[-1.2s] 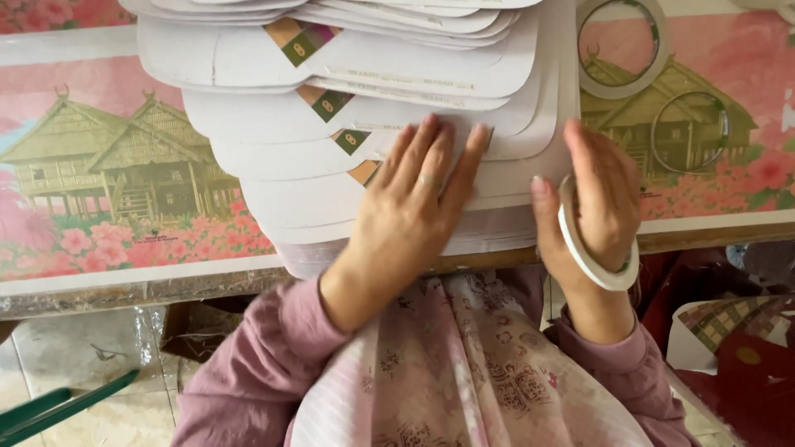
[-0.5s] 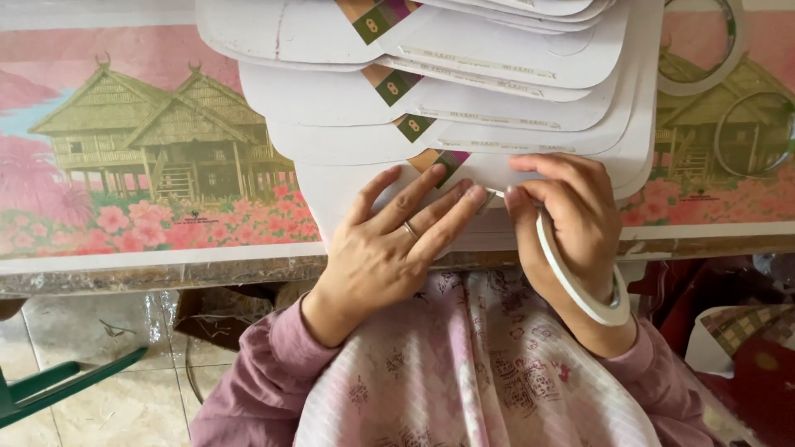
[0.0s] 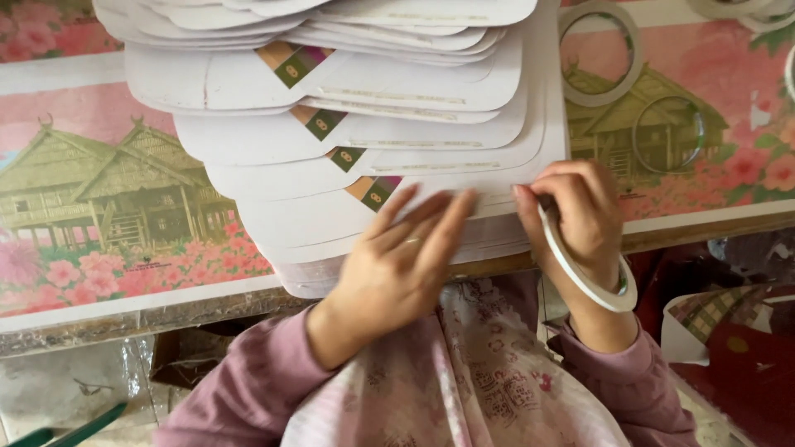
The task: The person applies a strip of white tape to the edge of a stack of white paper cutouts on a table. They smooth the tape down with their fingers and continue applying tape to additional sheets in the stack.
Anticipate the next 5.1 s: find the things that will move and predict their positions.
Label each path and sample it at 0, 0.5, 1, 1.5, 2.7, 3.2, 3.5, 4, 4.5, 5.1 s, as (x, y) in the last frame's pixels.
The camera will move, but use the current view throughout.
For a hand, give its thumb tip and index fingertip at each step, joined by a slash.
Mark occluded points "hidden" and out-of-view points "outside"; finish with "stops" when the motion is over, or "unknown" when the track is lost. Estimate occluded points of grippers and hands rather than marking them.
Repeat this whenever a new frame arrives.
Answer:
white tape roll: (586, 258) (555, 255) (571, 298) (573, 262) (628, 264) (592, 262) (588, 294) (566, 263) (607, 250) (594, 259)
white paper cutout with patterned patch: (391, 209) (359, 143) (383, 154) (383, 154) (383, 154) (383, 154) (383, 154) (383, 154) (383, 154) hidden
white paper cutout with patterned patch: hidden (396, 204) (396, 204) (396, 204) (443, 194) (386, 157) (389, 146) stops
white paper cutout with patterned patch: hidden hidden hidden hidden hidden (383, 209) (383, 209) (383, 209) (383, 209) (383, 158)
left hand: (435, 238)/(470, 196) (366, 164)/(418, 121) (474, 229)/(482, 175) (403, 228)/(418, 192) (477, 194)/(501, 173) (486, 211)/(478, 160) (495, 228)/(495, 160) (423, 239)/(453, 193) (471, 230)/(520, 187) (489, 217)/(479, 159)
right hand: (521, 189)/(538, 193) (499, 175)/(502, 165) (503, 222)/(508, 220) (504, 188)/(511, 169) (595, 172)/(602, 167) (526, 182)/(531, 146) (517, 216)/(522, 220) (497, 189)/(494, 190) (547, 180)/(552, 178) (539, 189)/(544, 163)

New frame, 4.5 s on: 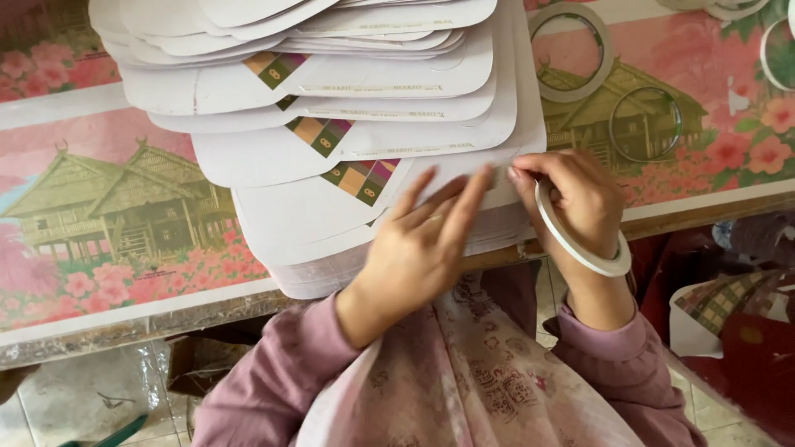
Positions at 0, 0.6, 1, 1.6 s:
white tape roll: (581, 231) (566, 240) (538, 260) (566, 251)
white paper cutout with patterned patch: (388, 199) (353, 154) stops
left hand: (445, 219)/(484, 172) (466, 206)/(450, 150) (367, 219)/(384, 185) (421, 234)/(452, 196)
right hand: (519, 166)/(524, 164) (509, 175)/(511, 149) (472, 197)/(460, 177) (506, 186)/(510, 182)

